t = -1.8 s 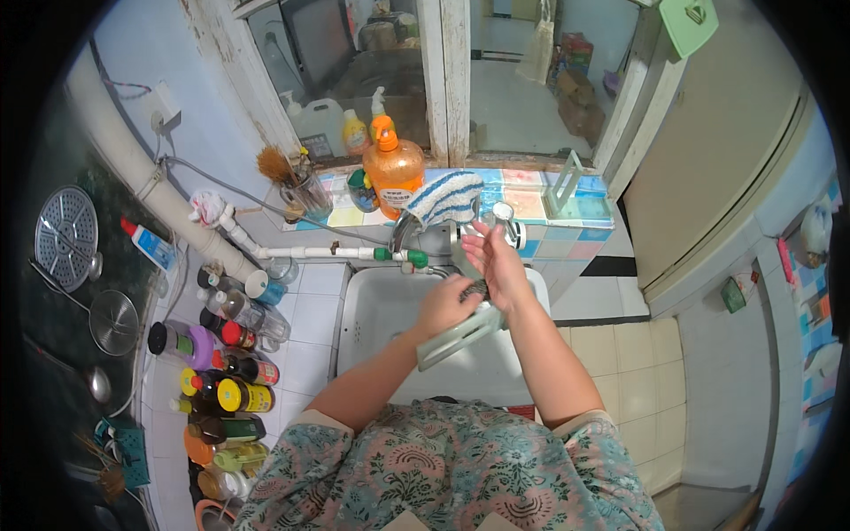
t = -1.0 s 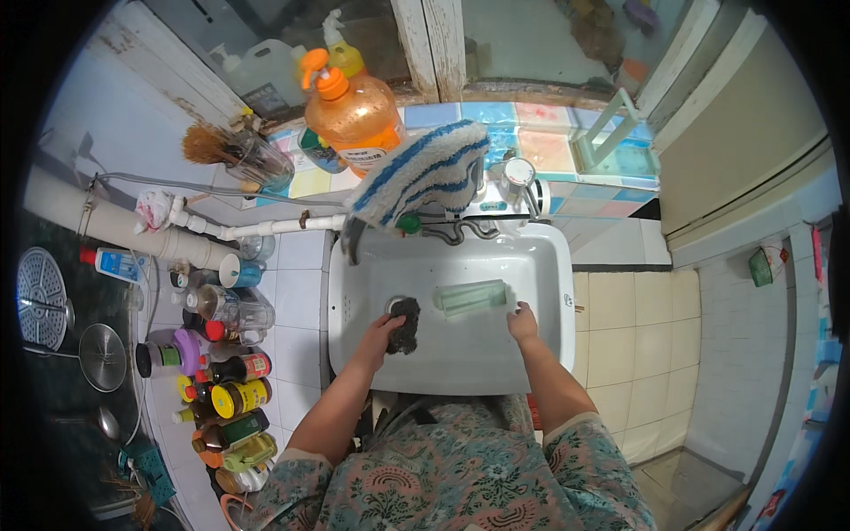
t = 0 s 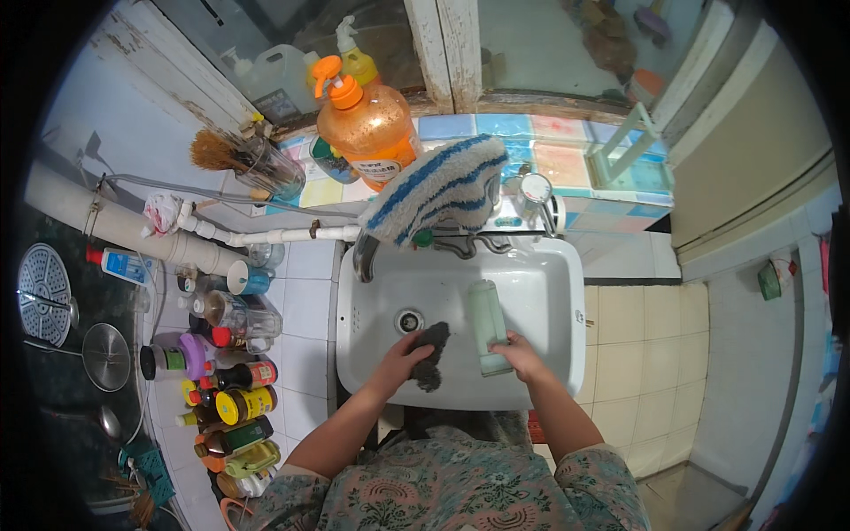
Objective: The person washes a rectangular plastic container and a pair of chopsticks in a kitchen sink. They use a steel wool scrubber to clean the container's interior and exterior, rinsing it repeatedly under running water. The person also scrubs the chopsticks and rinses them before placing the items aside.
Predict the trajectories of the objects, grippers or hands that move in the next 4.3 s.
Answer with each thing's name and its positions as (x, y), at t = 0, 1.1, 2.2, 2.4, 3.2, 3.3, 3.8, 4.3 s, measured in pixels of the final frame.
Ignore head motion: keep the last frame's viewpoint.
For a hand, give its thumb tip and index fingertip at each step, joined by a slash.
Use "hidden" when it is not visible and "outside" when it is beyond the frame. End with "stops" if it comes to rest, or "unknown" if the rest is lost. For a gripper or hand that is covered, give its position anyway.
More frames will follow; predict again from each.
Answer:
pale green hinged plastic container: (489, 327) (549, 299) (543, 296) (512, 303) (498, 354) (490, 365) (490, 381) (517, 347)
steel wool scrubber: (429, 354) (515, 393) (487, 363) (482, 360) (482, 351) (461, 371) (497, 304) (535, 347)
left hand: (429, 348)/(430, 334) (505, 397)/(519, 377) (479, 366)/(488, 347) (478, 359)/(483, 342) (476, 342)/(490, 331) (467, 350)/(478, 336) (483, 318)/(492, 300) (518, 363)/(528, 342)
right hand: (491, 347)/(490, 338) (575, 319)/(517, 303) (566, 304)/(507, 292) (539, 312)/(489, 299) (531, 337)/(485, 344) (528, 343)/(481, 351) (531, 351)/(477, 368) (565, 339)/(502, 346)

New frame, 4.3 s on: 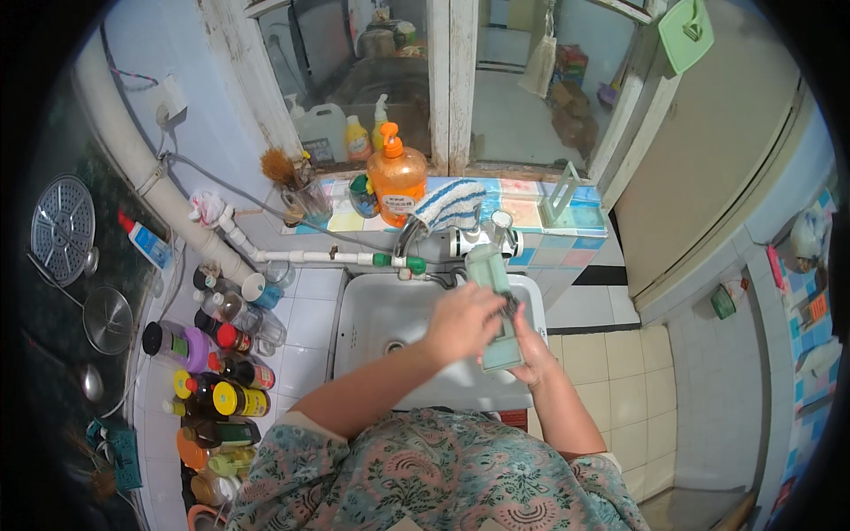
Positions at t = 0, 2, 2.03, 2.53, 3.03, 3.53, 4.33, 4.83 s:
pale green hinged plastic container: (494, 305) (506, 301) (504, 301) (508, 302) (506, 307) (525, 290) (518, 276) (520, 280)
steel wool scrubber: (506, 307) (496, 315) (494, 293) (489, 295) (504, 269) (491, 302) (503, 307) (512, 308)
left hand: (495, 320)/(501, 304) (484, 320)/(505, 303) (482, 306)/(500, 290) (481, 293)/(498, 278) (499, 283)/(519, 265) (480, 295)/(499, 279) (484, 316)/(510, 304) (492, 320)/(517, 308)
right hand: (525, 303)/(483, 318) (513, 307)/(499, 310) (508, 312)/(496, 312) (509, 332)/(505, 300) (503, 335)/(504, 287) (516, 324)/(514, 288) (523, 278)/(514, 265) (535, 265)/(502, 273)

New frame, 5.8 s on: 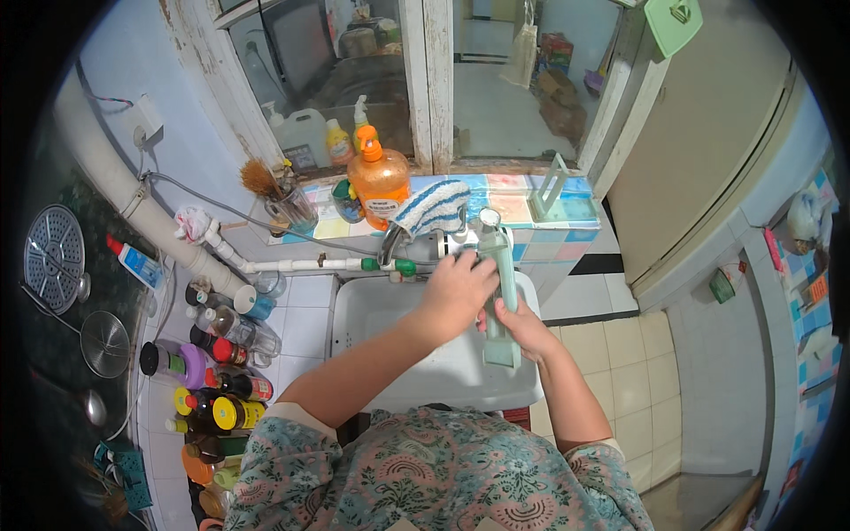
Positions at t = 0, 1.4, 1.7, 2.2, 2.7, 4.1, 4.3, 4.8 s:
pale green hinged plastic container: (501, 299) (504, 272) (535, 272) (526, 276) (534, 271) (515, 259) (499, 260) (513, 259)
steel wool scrubber: (478, 265) (483, 284) (486, 303) (475, 298) (479, 317) (464, 313) (475, 303) (468, 319)
left hand: (483, 295)/(494, 276) (485, 276)/(490, 255) (474, 307)/(493, 290) (468, 304)/(488, 285) (471, 315)/(490, 290) (458, 311)/(477, 289) (465, 310)/(483, 292) (460, 324)/(479, 309)
right hand: (497, 297)/(486, 294) (524, 255)/(483, 249) (568, 248)/(533, 251) (561, 251)/(529, 254) (544, 244)/(529, 258) (516, 250)/(495, 240) (501, 251)/(480, 248) (522, 246)/(498, 243)

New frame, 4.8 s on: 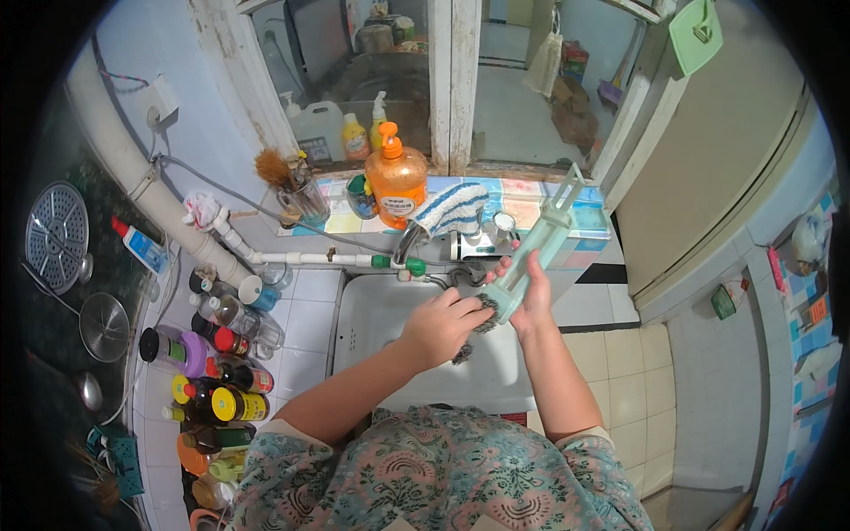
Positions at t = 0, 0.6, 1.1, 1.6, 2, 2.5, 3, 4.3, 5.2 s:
pale green hinged plastic container: (526, 263) (506, 275) (489, 283) (492, 297) (502, 288) (508, 286) (538, 277) (525, 270) (507, 315)
steel wool scrubber: (479, 321) (499, 327) (487, 298) (480, 262) (492, 285) (505, 312) (497, 325) (459, 320) (477, 337)
left hand: (472, 326)/(491, 312) (489, 318)/(506, 304) (485, 286)/(487, 269) (477, 278)/(483, 271) (489, 318)/(496, 309) (489, 319)/(502, 312) (486, 317)/(500, 302) (472, 303)/(474, 285) (501, 311)/(510, 297)
right hand: (535, 251)/(511, 246) (540, 260)/(493, 259) (513, 275)/(473, 282) (508, 289)/(474, 307) (517, 274)/(487, 293) (521, 267)/(492, 281) (548, 266)/(520, 268) (550, 271)/(509, 265) (500, 330)/(501, 302)

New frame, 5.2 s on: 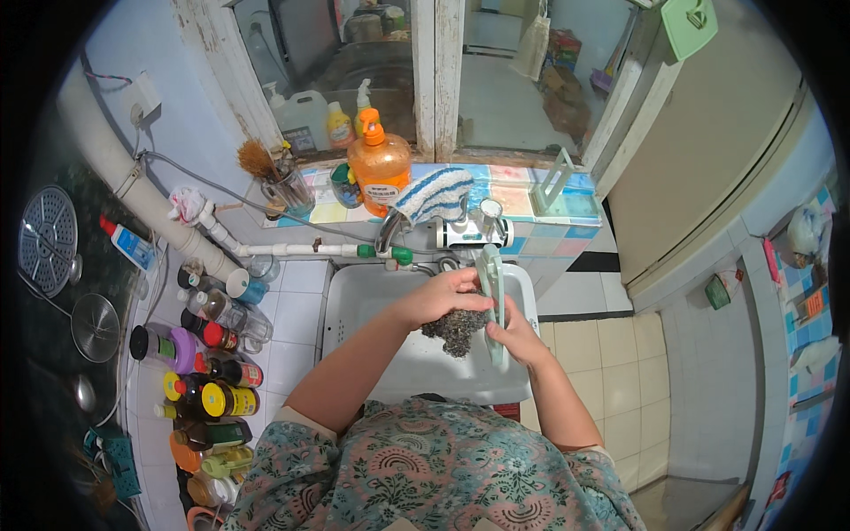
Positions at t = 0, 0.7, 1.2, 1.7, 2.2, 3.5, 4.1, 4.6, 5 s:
pale green hinged plastic container: (494, 305) (520, 294) (506, 279) (446, 296) (449, 293) (430, 317) (432, 317) (427, 312) (427, 306)
steel wool scrubber: (457, 328) (415, 334) (407, 349) (404, 347) (408, 375) (284, 333) stops
left hand: (487, 301)/(496, 287) (426, 303)/(434, 287) (419, 320)/(425, 300) (416, 319)/(414, 312) (421, 342)/(426, 324) (396, 331)/(402, 325) (420, 330)/(419, 324) (427, 327)/(422, 321) (421, 323)/(412, 319)
right hand: (487, 321)/(488, 291) (583, 278)/(564, 254) (519, 276)/(500, 263) (439, 303)/(442, 285) (451, 293)/(437, 286) (428, 325)/(423, 324) (434, 327)/(433, 319) (431, 323)/(430, 316) (429, 324)/(426, 320)

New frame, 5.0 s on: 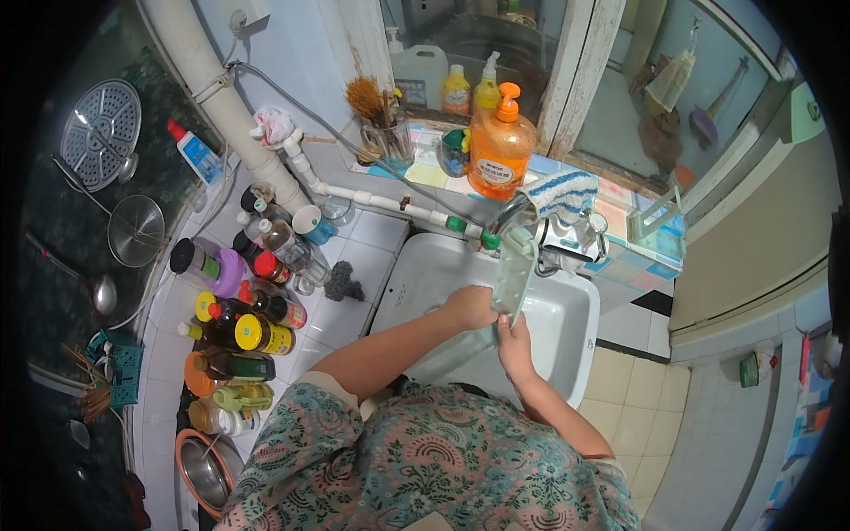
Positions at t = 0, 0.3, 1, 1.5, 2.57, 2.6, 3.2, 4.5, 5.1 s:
pale green hinged plastic container: (505, 297) (528, 316) (554, 304) (563, 305) (546, 318) (535, 326) (517, 311) (472, 280) (492, 264)
wooden chopstick: hidden hidden (347, 77) (474, 279) (486, 300) (489, 302) (458, 315) (436, 260) (457, 243)
left hand: (493, 313)/(484, 306) (413, 177)/(406, 170) (320, 62)/(336, 60) (443, 259)/(451, 262) (488, 309)/(496, 300) (485, 306)/(493, 300) (494, 319)/(474, 287) (443, 268)/(447, 238) (474, 250)/(478, 227)
right hand: (503, 316)/(499, 312) (527, 321)/(517, 314) (552, 308)/(544, 298) (562, 306)/(547, 294) (543, 326)/(533, 326) (537, 332)/(526, 331) (496, 327)/(489, 324) (623, 242)/(612, 246) (528, 285)/(534, 272)

